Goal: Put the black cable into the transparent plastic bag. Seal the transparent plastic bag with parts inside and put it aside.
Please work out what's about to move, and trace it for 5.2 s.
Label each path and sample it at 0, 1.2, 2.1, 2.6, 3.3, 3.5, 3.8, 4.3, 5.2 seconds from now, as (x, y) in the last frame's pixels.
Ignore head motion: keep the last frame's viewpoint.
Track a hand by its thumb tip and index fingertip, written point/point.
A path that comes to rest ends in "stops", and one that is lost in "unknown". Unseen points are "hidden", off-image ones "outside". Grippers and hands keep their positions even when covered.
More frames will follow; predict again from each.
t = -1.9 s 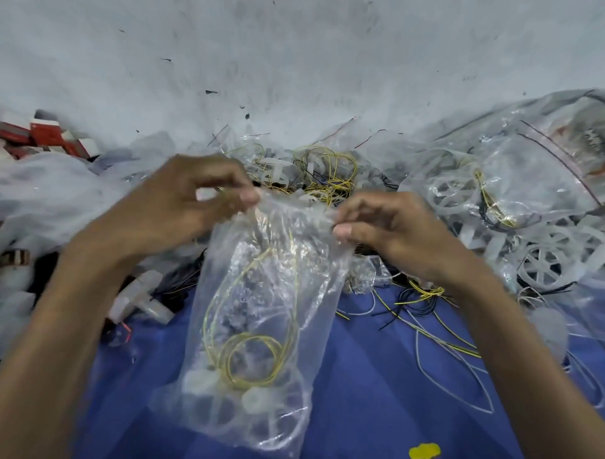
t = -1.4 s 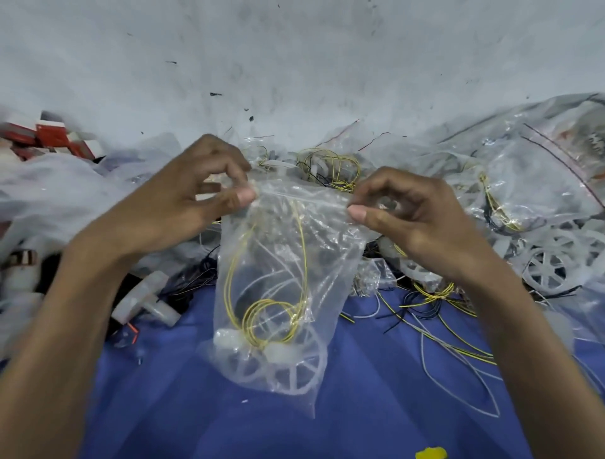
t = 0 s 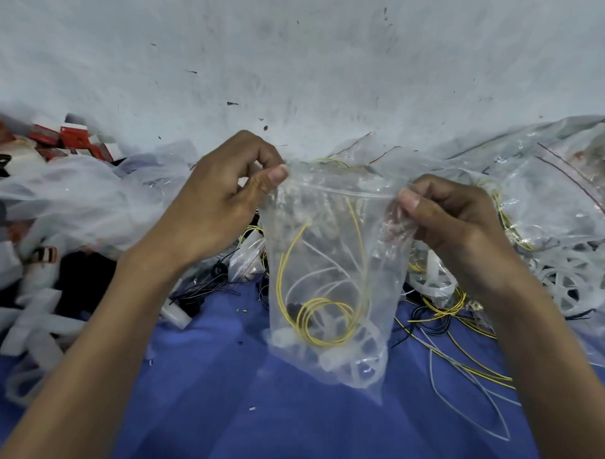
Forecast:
clear zip bag with yellow cable and wheels: (333, 274) (234, 384) (232, 371) (239, 363) (244, 360) (248, 352) (255, 343) (273, 331) (278, 312)
small zip bag of metal hardware: hidden (371, 226) (371, 226) (371, 229) (372, 232) (362, 230) (346, 240) (377, 204) (388, 187)
white plastic spoked wheel: hidden (300, 219) (300, 219) (284, 248) (295, 247) (295, 247) (295, 247) hidden hidden
left hand: (285, 164)/(279, 177) (319, 311)/(313, 317) (310, 320)/(291, 326) (310, 321)/(292, 326) (322, 306)/(297, 313) (325, 288)/(298, 299) (325, 278)/(296, 288) (337, 261)/(311, 278) (330, 249)/(297, 261)
right hand: (400, 194)/(396, 220) (258, 266)/(272, 239) (306, 213)/(318, 202) (261, 223)/(279, 204) (365, 260)/(379, 235) (362, 242)/(385, 251) (354, 259)/(361, 265) (367, 217)/(378, 220) (351, 204)/(360, 230)

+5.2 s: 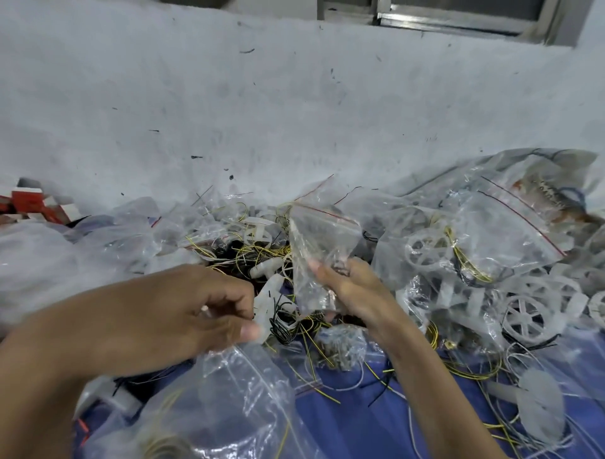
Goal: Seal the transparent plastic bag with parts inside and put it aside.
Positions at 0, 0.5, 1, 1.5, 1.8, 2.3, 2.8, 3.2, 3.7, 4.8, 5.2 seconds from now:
clear zip bag with yellow cable and wheels: (213, 412) (219, 421) (228, 400) (329, 360) (326, 364) (291, 387) (297, 377) (321, 332) (328, 332) (332, 331) (333, 337)
small zip bag of metal hardware: (321, 257) (309, 253) (363, 230) (363, 239) (354, 276) (313, 359) (312, 381) (333, 353) (342, 337) (348, 344) (348, 347)
left hand: (268, 329)/(241, 339) (282, 373)/(281, 354) (283, 282)/(250, 304) (337, 272)/(323, 283) (341, 260)/(321, 277) (323, 258)/(310, 263) (271, 242)/(266, 259) (258, 248)/(262, 231) (283, 257)/(274, 245) (294, 255)/(298, 256) (310, 265)/(309, 263)
right hand: (307, 259)/(318, 285) (291, 268)/(305, 295) (310, 268)/(301, 252) (337, 287)/(320, 282) (339, 305)/(331, 332) (342, 302)/(343, 326) (353, 297)/(376, 298) (381, 264)/(385, 254) (388, 264)/(390, 272) (387, 255)/(385, 261) (374, 260)/(372, 261)

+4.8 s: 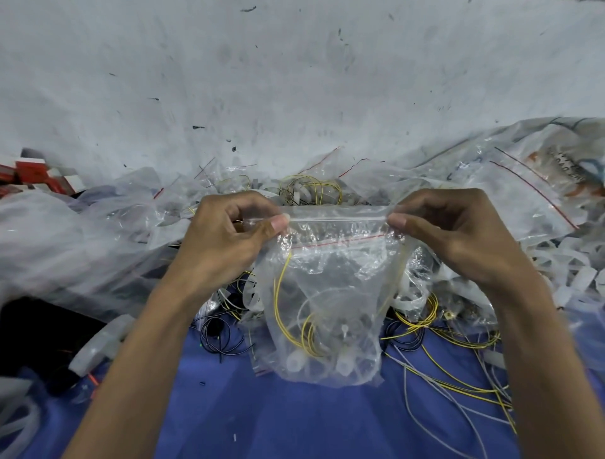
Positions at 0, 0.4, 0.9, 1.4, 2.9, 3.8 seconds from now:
clear zip bag with yellow cable and wheels: (329, 293) (330, 298) (332, 302) (338, 306) (320, 301) (397, 130)
small zip bag of metal hardware: (340, 298) (341, 301) (345, 304) (349, 309) (329, 298) hidden
left hand: (291, 217)/(296, 219) (307, 226)/(307, 224) (319, 230)/(318, 228) (333, 229)/(329, 226) (298, 201)/(297, 226) (223, 268)/(223, 277)
right hand: (387, 219)/(386, 225) (374, 223)/(372, 224) (362, 232)/(364, 233) (348, 229)/(352, 234) (325, 210)/(323, 207) (396, 155)/(394, 154)

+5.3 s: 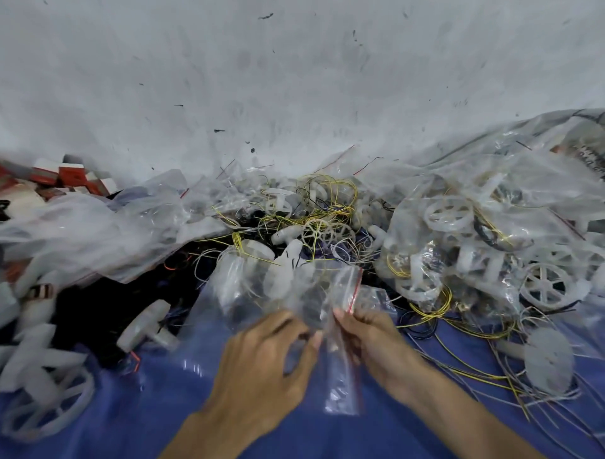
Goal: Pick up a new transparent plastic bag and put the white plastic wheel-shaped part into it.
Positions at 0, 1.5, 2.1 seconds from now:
clear zip bag with red seal line: (284, 336) (258, 385) (261, 369)
white plastic spoked wheel: (279, 278) (295, 225) (339, 216)
left hand: (320, 332)/(313, 344) (291, 344)/(275, 364) (277, 321)/(270, 357)
right hand: (329, 309)/(326, 323) (263, 236)/(300, 203) (340, 211)/(337, 206)

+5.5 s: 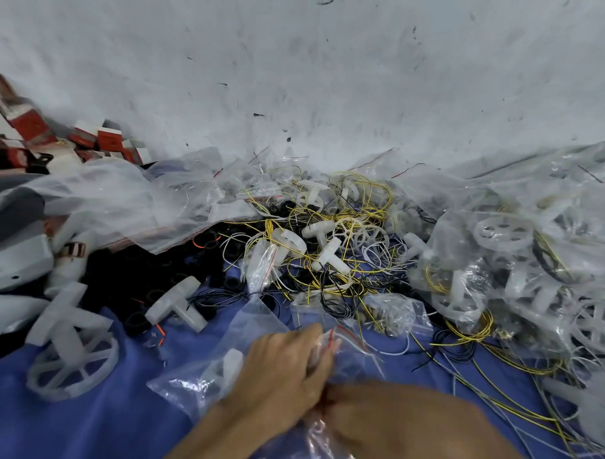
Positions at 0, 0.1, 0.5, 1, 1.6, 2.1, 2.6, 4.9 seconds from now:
clear zip bag with red seal line: hidden hidden (274, 377) (271, 378) (258, 363) (256, 370) (257, 369) (257, 348)
white plastic spoked wheel: hidden hidden (220, 377) (219, 378) (206, 375) (207, 376) (207, 378) (208, 361)
white plastic spoked wheel: (329, 255) (329, 255) (329, 255) (337, 239) (366, 261) (356, 268) (340, 280) (255, 323)

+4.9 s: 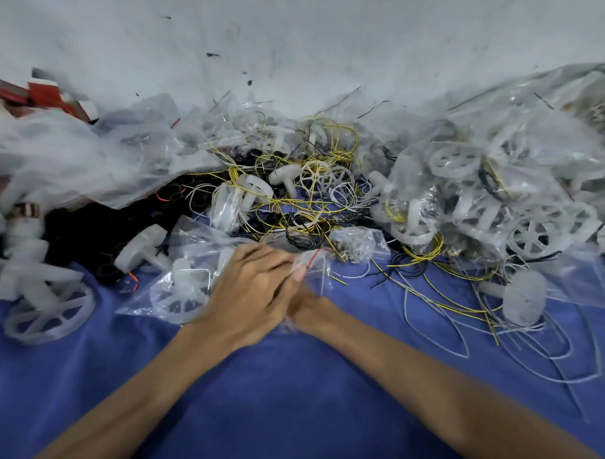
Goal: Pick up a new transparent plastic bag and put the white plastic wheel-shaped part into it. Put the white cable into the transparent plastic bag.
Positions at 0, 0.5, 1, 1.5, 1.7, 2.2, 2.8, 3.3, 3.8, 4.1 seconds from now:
clear zip bag with red seal line: (225, 279) (230, 280) (212, 287) (215, 290) (219, 290) (224, 292) (220, 291) (220, 288) (220, 283) (219, 278)
white plastic spoked wheel: (180, 293) (184, 297) (170, 309) (167, 308) (168, 309) (177, 305) (171, 308) stops
white plastic spoked wheel: (225, 262) (217, 264) (208, 266) (198, 269) (199, 271) (209, 271) (199, 274) (198, 272) (194, 270) (193, 265)
coiled white cable: (352, 194) (352, 194) (352, 194) (352, 194) (352, 194) (352, 194) (351, 186) (357, 181) (343, 181) (321, 198)
left hand: (299, 267)/(298, 272) (312, 275)/(321, 264) (307, 266)/(319, 256) (273, 246)/(289, 255) (277, 254)/(288, 255) (289, 267)/(288, 282) (283, 260)/(284, 278) (274, 248)/(292, 253) (246, 231)/(272, 233) (239, 228)/(266, 224)

